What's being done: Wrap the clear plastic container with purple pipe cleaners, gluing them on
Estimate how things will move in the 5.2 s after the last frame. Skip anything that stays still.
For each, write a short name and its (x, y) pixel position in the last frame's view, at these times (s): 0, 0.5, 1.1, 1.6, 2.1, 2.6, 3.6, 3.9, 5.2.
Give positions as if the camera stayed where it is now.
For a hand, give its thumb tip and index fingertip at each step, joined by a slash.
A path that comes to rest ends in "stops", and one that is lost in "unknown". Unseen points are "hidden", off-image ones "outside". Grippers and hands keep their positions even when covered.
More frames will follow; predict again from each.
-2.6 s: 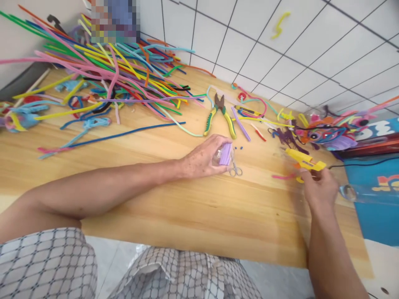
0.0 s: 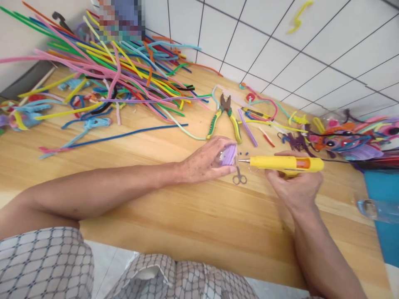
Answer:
yellow hot glue gun: (286, 164) (281, 165) (277, 166) (276, 166) (277, 166) (277, 166) (277, 166) (278, 166) outside

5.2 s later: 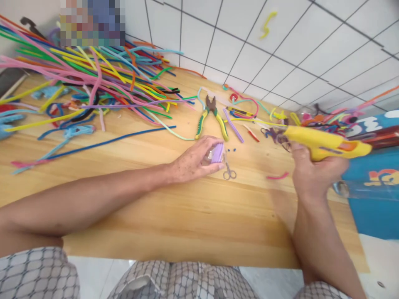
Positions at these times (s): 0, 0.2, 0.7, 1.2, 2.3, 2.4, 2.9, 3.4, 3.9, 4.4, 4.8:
yellow hot glue gun: (349, 148) (367, 146) (336, 177) (323, 178) stops
left hand: (222, 167)/(226, 145) (221, 166)/(225, 144) (221, 165)/(224, 144) (221, 166)/(225, 145) (225, 172)/(228, 146) (225, 173)/(228, 146) (229, 177)/(228, 142) (223, 159)/(224, 136) (141, 98)/(144, 82) (138, 98)/(145, 83) (139, 91)/(145, 91)

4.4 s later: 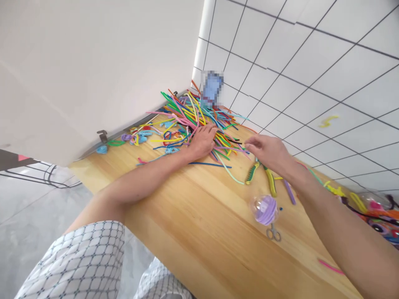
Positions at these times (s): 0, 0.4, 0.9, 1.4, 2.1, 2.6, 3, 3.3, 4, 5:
long purple pipe cleaner: hidden (218, 137) (232, 136) (340, 162) (330, 177) (317, 169) (335, 202) (367, 195) (334, 189) (359, 182)
left hand: (211, 139)/(219, 131) (214, 135)/(217, 135) (214, 138)/(215, 133) (216, 136)/(217, 129) (268, 225)/(269, 194) (262, 217)/(275, 197) (262, 218)/(277, 200) (264, 221)/(278, 200) (266, 225)/(279, 203) (269, 220)/(280, 205)
right hand: (247, 145)/(244, 146) (222, 140)/(223, 140) (244, 138)/(248, 146) (359, 204)/(346, 210) (297, 211)/(290, 210) (304, 212)/(294, 211) (308, 222)/(295, 217) (299, 220)/(295, 216) (282, 209)/(286, 209) (278, 208)/(280, 208)

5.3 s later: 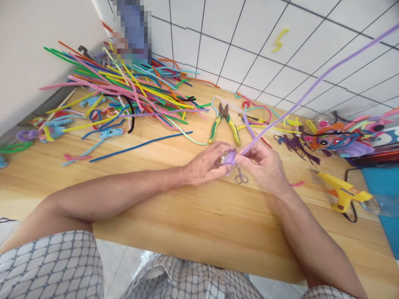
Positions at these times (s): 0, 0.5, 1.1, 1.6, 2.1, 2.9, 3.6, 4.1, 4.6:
clear plastic container with purple wrapping: (228, 158) (228, 158) (228, 159) (228, 158) (227, 159) (228, 157) (228, 157) (226, 151) (223, 150)
long purple pipe cleaner: (303, 98) (299, 95) (301, 97) (285, 93) (274, 109) (243, 122) (240, 127) (241, 124) (241, 123)
left hand: (230, 168)/(237, 154) (227, 168)/(236, 157) (228, 166)/(237, 154) (228, 168)/(235, 156) (228, 169)/(236, 156) (227, 168)/(236, 152) (228, 167)/(236, 152) (224, 162)/(232, 143) (224, 160)/(231, 142)
right hand: (232, 157)/(239, 155) (232, 158)/(238, 157) (232, 158)/(239, 156) (233, 156)/(239, 156) (232, 155)/(238, 156) (237, 154)/(231, 148) (236, 152)/(235, 149) (235, 145)/(235, 146) (231, 142)/(232, 145)

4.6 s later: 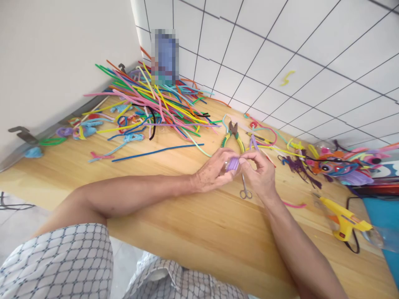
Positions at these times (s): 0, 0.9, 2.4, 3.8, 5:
left hand: (232, 174)/(240, 158) (233, 169)/(238, 159) (231, 175)/(239, 163) (232, 170)/(238, 160) (229, 175)/(233, 151)
right hand: (240, 158)/(240, 161) (234, 168)/(234, 157) (236, 168)/(237, 158) (228, 173)/(234, 157) (229, 175)/(236, 159)

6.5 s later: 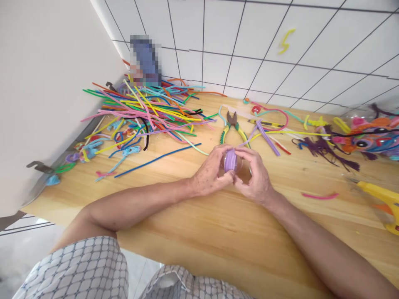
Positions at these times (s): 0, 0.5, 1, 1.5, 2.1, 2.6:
long purple pipe cleaner: (251, 136) (253, 137) (253, 137) (252, 136) (248, 136) (243, 132)
right hand: (230, 172)/(234, 152) (230, 172)/(234, 153) (230, 174)/(233, 154) (231, 173)/(233, 154) (232, 173)/(234, 153) (251, 163)/(257, 145)

